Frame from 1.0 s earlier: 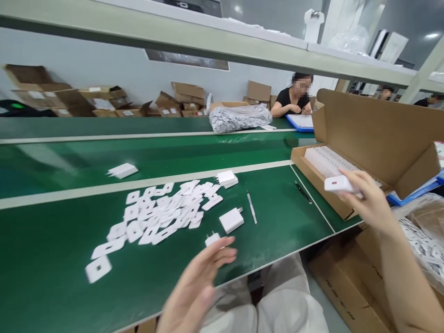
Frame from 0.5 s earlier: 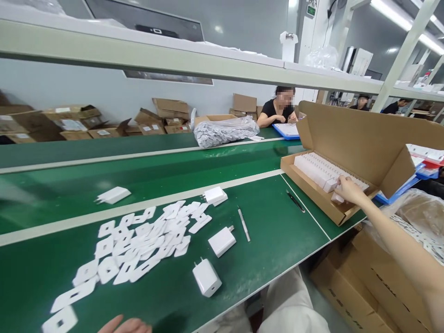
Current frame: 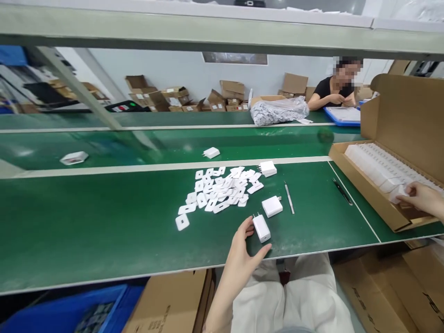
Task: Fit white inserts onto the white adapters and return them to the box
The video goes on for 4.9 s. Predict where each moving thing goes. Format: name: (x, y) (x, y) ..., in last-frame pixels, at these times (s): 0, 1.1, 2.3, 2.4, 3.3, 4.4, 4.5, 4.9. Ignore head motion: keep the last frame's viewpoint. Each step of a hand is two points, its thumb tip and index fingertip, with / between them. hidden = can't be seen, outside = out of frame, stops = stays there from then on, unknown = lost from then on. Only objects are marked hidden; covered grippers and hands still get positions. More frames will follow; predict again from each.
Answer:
white power adapter: (262, 228) (330, 267) (417, 188) (423, 193) hidden hidden hidden hidden
white power adapter: (272, 206) (272, 206) (272, 206) (272, 206) (251, 230) (217, 238) (218, 244) (195, 298)
left hand: (265, 239)/(250, 217) (320, 283)/(301, 240) (299, 221)/(297, 214) (279, 212)/(273, 200) (251, 238)/(246, 214) (221, 245)/(213, 229) (223, 250)/(212, 232) (213, 306)/(187, 273)
right hand: (397, 194)/(406, 194) (335, 294)/(315, 259) (418, 202)/(416, 186) (424, 198)/(420, 190) unknown

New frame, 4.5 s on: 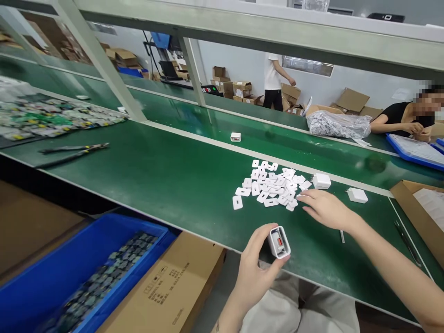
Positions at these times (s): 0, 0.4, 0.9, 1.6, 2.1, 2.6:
white power adapter: (279, 242) (277, 297) (286, 284) (329, 304) (373, 312) outside
flat white insert: hidden (292, 204) (309, 214) (349, 319) (396, 332) hidden
left hand: (281, 251)/(276, 228) (289, 316)/(275, 267) (297, 303)/(287, 257) outside/(316, 272) outside/(364, 293) unknown
right hand: (308, 202)/(300, 197) (289, 197)/(287, 189) (304, 205)/(296, 203) (348, 327)/(325, 297) outside/(357, 279) unknown

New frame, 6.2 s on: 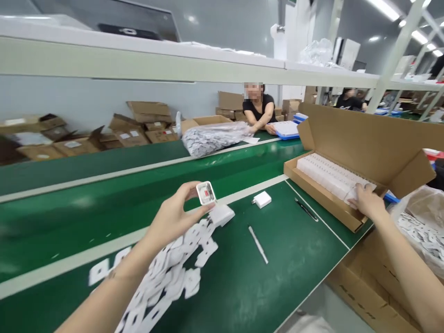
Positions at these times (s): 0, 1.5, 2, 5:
white power adapter: (205, 193) outside outside hidden
left hand: (215, 207)/(206, 190) outside/(197, 330) outside/(199, 327) outside
right hand: (352, 197)/(358, 188) outside outside/(194, 321) (263, 208)/(259, 202)

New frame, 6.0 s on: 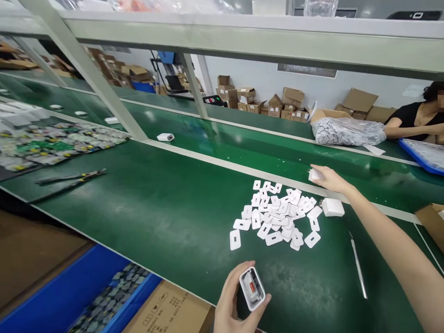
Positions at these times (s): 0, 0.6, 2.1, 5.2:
white power adapter: (252, 288) (263, 322) outside hidden
white power adapter: (316, 175) (310, 220) stops
flat white insert: (312, 240) (313, 243) outside hidden
left hand: (262, 286)/(252, 268) (279, 323)/(267, 287) outside (251, 284)/(255, 269)
right hand: (314, 183)/(310, 168) (318, 250)/(310, 249) outside/(319, 310) (332, 222)/(312, 213)

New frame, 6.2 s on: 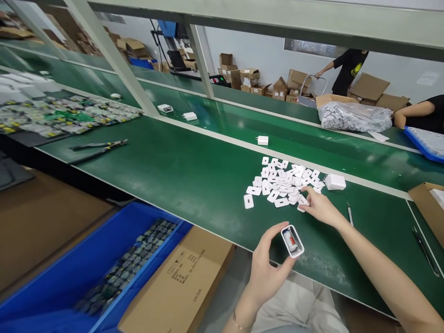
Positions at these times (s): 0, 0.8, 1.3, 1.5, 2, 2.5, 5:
white power adapter: (292, 241) (315, 257) (321, 258) (324, 265) (334, 247) (345, 252) hidden
white power adapter: (263, 141) (263, 141) (263, 141) (263, 141) (263, 141) (263, 141) (349, 167)
flat white insert: (303, 200) (328, 255) (327, 259) (332, 269) (342, 268) (350, 267) hidden
left hand: (292, 250)/(285, 226) (310, 266)/(313, 239) (316, 268)/(320, 239) (314, 269)/(328, 250) (336, 267)/(323, 234) (348, 267)/(337, 242) (269, 231)/(271, 220)
right hand: (301, 204)/(300, 192) (334, 251)/(320, 252) (329, 260)/(310, 237) (331, 273)/(305, 234) (346, 267)/(335, 235) (362, 262)/(341, 255) (354, 170)/(349, 163)

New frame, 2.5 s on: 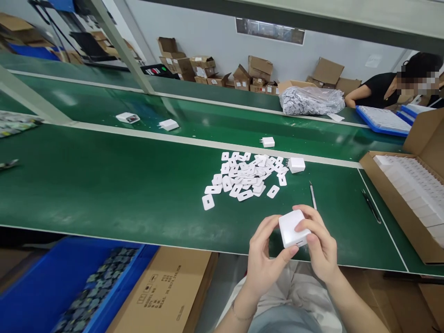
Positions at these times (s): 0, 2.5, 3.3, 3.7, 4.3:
white power adapter: (268, 142) (312, 149) (247, 239) (243, 243) (261, 234)
flat white insert: (273, 191) (273, 191) (269, 190) (269, 198) (269, 226)
left hand: (296, 241)/(290, 221) (232, 227)/(232, 216) (263, 250)/(249, 219) (259, 260)/(244, 218) (274, 249)/(263, 219)
right hand: (307, 232)/(291, 232) (313, 152)/(310, 146) (271, 193)/(266, 191) (281, 190)/(274, 189) (275, 217)/(262, 218)

